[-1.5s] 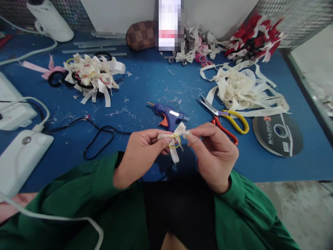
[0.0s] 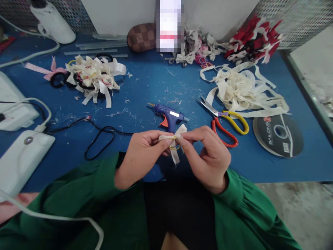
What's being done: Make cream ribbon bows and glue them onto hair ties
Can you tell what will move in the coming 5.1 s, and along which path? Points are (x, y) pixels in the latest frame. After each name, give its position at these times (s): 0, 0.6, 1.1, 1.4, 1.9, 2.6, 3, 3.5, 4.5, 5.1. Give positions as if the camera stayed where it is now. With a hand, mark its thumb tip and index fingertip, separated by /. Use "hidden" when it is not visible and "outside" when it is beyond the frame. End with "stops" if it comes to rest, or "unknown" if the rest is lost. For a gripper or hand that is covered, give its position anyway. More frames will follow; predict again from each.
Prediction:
cream ribbon bow with yellow hair tie: (174, 140) (175, 140) (174, 140) (174, 139) (175, 140) (175, 138) (177, 140) (174, 144) (175, 144) (174, 147)
small cream ribbon scrap: hidden hidden hidden (202, 129) (264, 126) (252, 130) stops
left hand: (177, 139)/(177, 137) (178, 139)/(177, 137) (178, 139)/(178, 137) (175, 137)/(176, 136) (175, 138)/(175, 137) (176, 138)/(176, 136) (178, 141)/(179, 137) (175, 142)/(175, 144) (175, 137)/(174, 134) (170, 136)/(168, 146)
right hand: (183, 138)/(181, 139) (184, 138)/(182, 139) (184, 139)/(182, 139) (204, 129)/(204, 128) (267, 127)/(266, 125) (202, 129)/(198, 120) (182, 135)/(180, 139) (179, 138)/(177, 144) (182, 138)/(181, 144) (178, 141)/(178, 149)

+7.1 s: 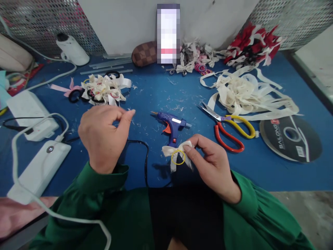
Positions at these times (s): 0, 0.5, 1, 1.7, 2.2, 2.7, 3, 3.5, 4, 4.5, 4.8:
cream ribbon bow with yellow hair tie: (177, 152) (177, 153) (176, 153) (177, 153) (178, 153) (177, 153) (176, 153) (176, 151) (177, 151) (176, 148) (181, 144)
left hand: (135, 116)/(130, 120) (179, 157)/(173, 151) (176, 153)/(171, 159) (178, 153)/(173, 157) (177, 148)/(175, 157) (177, 153)/(173, 157) (175, 153)/(172, 159) (174, 146)/(170, 158) (176, 151)/(173, 156) (175, 148)/(173, 153) (167, 137)/(167, 141)
right hand: (185, 145)/(186, 153) (181, 146)/(182, 155) (178, 149)/(179, 157) (180, 148)/(181, 157) (182, 147)/(183, 156) (181, 148)/(181, 156) (179, 148)/(180, 157) (180, 146)/(181, 152) (181, 146)/(182, 154) (179, 147)/(179, 152) (189, 145)/(186, 147)

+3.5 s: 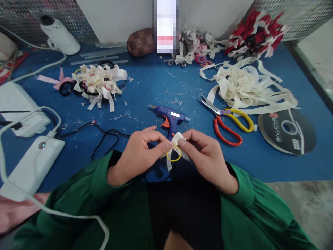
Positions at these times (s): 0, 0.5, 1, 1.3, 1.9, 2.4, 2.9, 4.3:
cream ribbon bow with yellow hair tie: (175, 145) (175, 145) (175, 142) (180, 138) (171, 137) (174, 143) stops
left hand: (173, 141)/(168, 152) (175, 145)/(171, 150) (173, 142)/(172, 147) (165, 131)/(165, 135) (172, 137)/(170, 143) (176, 142)/(173, 148) (176, 143)/(174, 149) (175, 142)/(165, 153)
right hand: (179, 140)/(179, 147) (179, 140)/(181, 148) (177, 142)/(177, 146) (188, 139)/(185, 141) (186, 144)/(179, 142) (183, 138)/(182, 146) (183, 140)/(181, 149) (174, 145)/(175, 146)

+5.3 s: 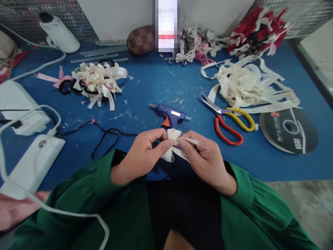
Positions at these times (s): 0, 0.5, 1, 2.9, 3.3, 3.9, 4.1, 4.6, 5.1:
cream ribbon bow with yellow hair tie: (173, 143) (174, 142) (173, 143) (74, 72) hidden hidden hidden hidden hidden
left hand: (175, 140)/(167, 151) (174, 136)/(169, 149) (175, 141)/(166, 151) (81, 82)/(86, 79) (97, 86)/(85, 66) (103, 90)/(94, 65) (130, 99)/(137, 95) (165, 128)/(157, 138) (163, 128)/(157, 138)
right hand: (179, 141)/(177, 149) (182, 139)/(179, 147) (179, 141)/(176, 149) (178, 133)/(176, 132) (178, 135)/(176, 135) (177, 135)/(174, 137) (178, 133)/(175, 135) (209, 89)/(202, 88) (198, 84)/(201, 73)

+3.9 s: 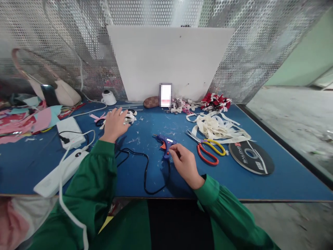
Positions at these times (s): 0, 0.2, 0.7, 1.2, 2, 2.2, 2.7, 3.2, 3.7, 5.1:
long cream ribbon strip: hidden hidden hidden (190, 116) (177, 109) (176, 111) (174, 115) (172, 109) (157, 102) (175, 120)
left hand: (129, 124)/(129, 112) (146, 127)/(150, 126) (164, 144)/(158, 153) (162, 143)/(158, 152) (173, 109)/(177, 109) (175, 116)/(176, 121) (174, 115)/(172, 122) (173, 116)/(177, 118) (159, 103)/(152, 82) (174, 127)/(177, 109)
right hand: (171, 150)/(169, 152) (171, 149)/(170, 152) (190, 126)/(187, 126) (186, 124)/(187, 118) (181, 103)/(178, 103) (180, 104)/(178, 105) (177, 114)/(168, 113) (179, 102)/(177, 106) (167, 115)/(165, 116) (174, 110)/(172, 113)

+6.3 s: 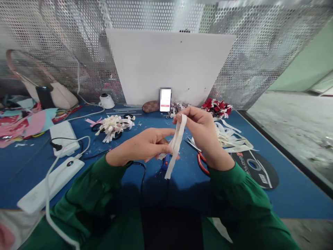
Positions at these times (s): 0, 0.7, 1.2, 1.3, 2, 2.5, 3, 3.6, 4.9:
long cream ribbon strip: (179, 132) (177, 127) (156, 115) (154, 112) (155, 117) (159, 118) (161, 119) (163, 119) (170, 121)
left hand: (176, 149)/(186, 130) (173, 147)/(182, 126) (156, 121)/(161, 100) (154, 117)/(157, 96) (159, 117)/(156, 95) (164, 125)/(161, 104) (164, 126)/(164, 105) (162, 129)/(165, 109) (170, 140)/(180, 126)
right hand: (177, 114)/(179, 121) (181, 111)/(181, 115) (165, 126)/(165, 126) (161, 128)/(163, 129) (159, 129)/(159, 134) (168, 121)/(164, 125) (168, 121)/(163, 123) (182, 116)/(178, 117) (169, 129)/(165, 132)

